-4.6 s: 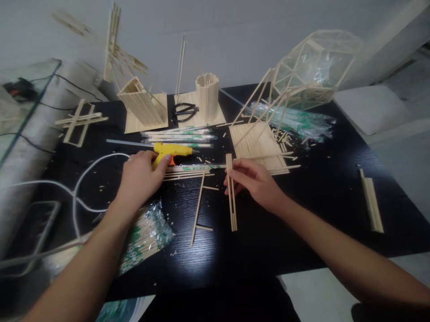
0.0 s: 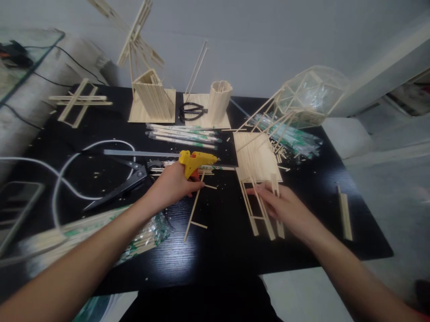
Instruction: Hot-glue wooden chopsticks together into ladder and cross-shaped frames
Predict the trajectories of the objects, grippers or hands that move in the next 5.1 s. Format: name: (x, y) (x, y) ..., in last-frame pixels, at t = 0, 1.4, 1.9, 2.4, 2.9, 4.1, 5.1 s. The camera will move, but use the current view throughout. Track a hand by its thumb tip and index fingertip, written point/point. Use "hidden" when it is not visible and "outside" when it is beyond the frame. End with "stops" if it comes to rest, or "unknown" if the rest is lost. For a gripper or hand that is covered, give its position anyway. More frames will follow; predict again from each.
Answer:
yellow hot glue gun: (196, 161) (152, 134) (157, 137) (155, 137) (156, 139) (169, 144) (165, 140)
slotted chopstick strip: (278, 207) (247, 207) (245, 204) (245, 200) (238, 200) (247, 203) (264, 191)
chopstick strip with two short pegs: (193, 207) (195, 167) (196, 171) (193, 173) (195, 175) (208, 175) (209, 194)
chopstick ladder frame: (257, 210) (229, 204) (225, 192) (217, 192) (212, 194) (217, 198) (208, 199)
left hand: (205, 184)/(197, 182) (189, 151)/(177, 148) (190, 153)/(181, 152) (188, 152)/(179, 150) (188, 153)/(179, 152) (200, 160)/(192, 158) (187, 152)/(182, 159)
right hand: (250, 185)/(247, 195) (229, 183)/(230, 189) (226, 183)/(230, 194) (217, 186)/(225, 197) (211, 187)/(223, 186) (222, 185)/(225, 185) (236, 194)/(236, 191)

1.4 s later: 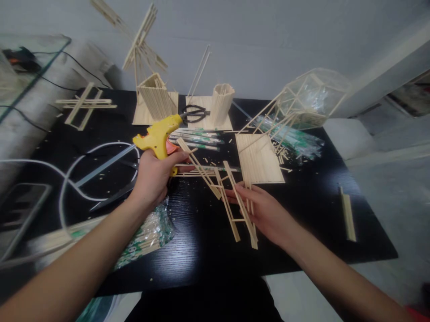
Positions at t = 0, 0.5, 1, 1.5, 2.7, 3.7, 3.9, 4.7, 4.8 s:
yellow hot glue gun: (158, 136) (162, 139) (160, 139) (161, 141) (174, 146) (169, 142) (172, 144) (190, 152) (191, 153)
slotted chopstick strip: (251, 207) (249, 205) (249, 201) (242, 201) (250, 204) (267, 192) (266, 190) (259, 189) (257, 189)
chopstick strip with two short pegs: (200, 168) (201, 172) (198, 174) (200, 176) (211, 176) (212, 195) (213, 194) (212, 200) (211, 201)
chopstick ladder frame: (234, 205) (230, 193) (223, 193) (217, 195) (220, 199) (211, 200) (211, 200) (218, 206) (218, 206)
left hand: (193, 153)/(181, 149) (194, 155)/(185, 154) (192, 153)/(183, 151) (192, 155)/(183, 154) (204, 162)/(196, 159) (191, 153)/(186, 160) (194, 156)/(189, 163) (212, 173)/(205, 167) (213, 173)/(207, 168)
right hand: (232, 184)/(233, 190) (230, 184)/(234, 195) (221, 187)/(228, 198) (214, 188)/(227, 187) (226, 186)/(228, 186) (239, 195)/(239, 192) (239, 192)/(238, 192) (239, 197)/(238, 197) (238, 197)/(237, 198)

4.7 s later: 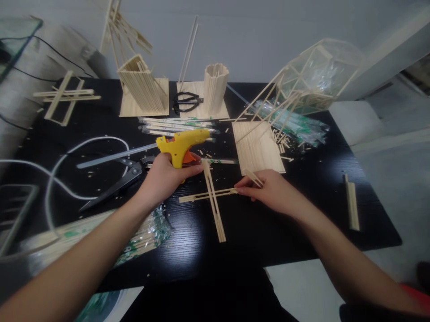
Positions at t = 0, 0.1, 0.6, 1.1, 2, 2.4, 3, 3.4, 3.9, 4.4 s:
yellow hot glue gun: (181, 144) (182, 145) (183, 146) (182, 146) (181, 146) (181, 146) (167, 136) (162, 132) (151, 161) (151, 177)
slotted chopstick strip: (257, 181) (255, 181) (254, 183) (254, 182) (247, 186) (248, 186) (251, 170) (228, 187) (209, 193) (211, 197)
left hand: (205, 167)/(199, 160) (206, 166)/(200, 161) (206, 166)/(200, 165) (205, 166)/(198, 164) (205, 166)/(196, 164) (204, 164)/(196, 163) (191, 149)/(187, 160) (192, 148)/(185, 153) (189, 190)/(174, 177) (183, 198)/(169, 187)
right hand: (236, 190)/(235, 190) (235, 191)/(234, 191) (235, 190)/(235, 189) (235, 191)/(235, 185) (234, 192)/(230, 190) (234, 195)/(231, 187) (253, 172)/(241, 171) (223, 189)/(220, 184) (207, 198)/(208, 191) (241, 191)/(242, 188)

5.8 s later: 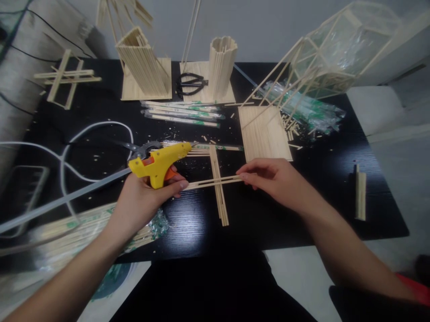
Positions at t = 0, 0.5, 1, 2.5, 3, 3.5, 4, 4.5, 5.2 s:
yellow hot glue gun: (160, 162) (160, 162) (160, 163) (152, 168) stops

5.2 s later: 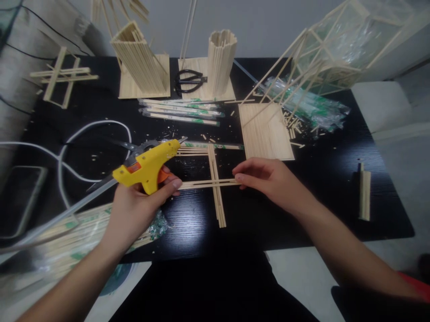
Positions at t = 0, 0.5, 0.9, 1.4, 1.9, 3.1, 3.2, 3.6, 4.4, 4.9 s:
yellow hot glue gun: (148, 165) (134, 162) (116, 175) (120, 184) (137, 191) (136, 190) (135, 190) (131, 192) (118, 194) (125, 199)
slotted chopstick strip: (209, 183) (211, 183) (204, 183) (199, 185) stops
left hand: (183, 179)/(169, 174) (167, 171)/(160, 170) (137, 176)/(145, 187) (135, 189)/(146, 195) (147, 198)/(146, 201) (145, 196)/(144, 202) (146, 197)/(145, 203) (144, 199)/(145, 200) (133, 202)/(132, 207) (143, 205)/(136, 208)
right hand: (231, 177)/(233, 174) (238, 171)/(237, 170) (234, 175)/(230, 171) (196, 190)/(193, 185) (198, 186)/(196, 185) (202, 184)/(190, 185) (202, 184)/(189, 184) (202, 183)/(191, 185) (204, 181)/(195, 184) (204, 183)/(197, 190)

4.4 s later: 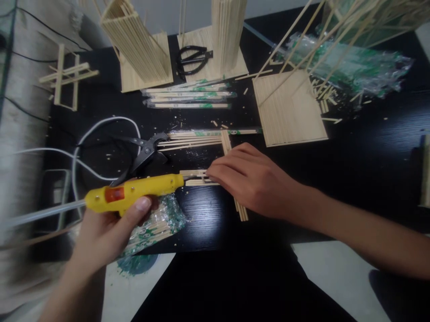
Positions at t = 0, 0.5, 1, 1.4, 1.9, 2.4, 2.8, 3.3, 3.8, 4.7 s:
yellow hot glue gun: (133, 192) (140, 197) (144, 197) (144, 197) (147, 197) (147, 197) (147, 198) (144, 198) (150, 197) hidden
left hand: (148, 199)/(149, 203) (158, 202)/(152, 205) (161, 202)/(151, 205) (163, 202)/(154, 204) (163, 203)/(155, 205) (164, 202)/(156, 205) (161, 203)/(156, 207) (156, 202)/(154, 198) (166, 201)/(160, 201) unknown

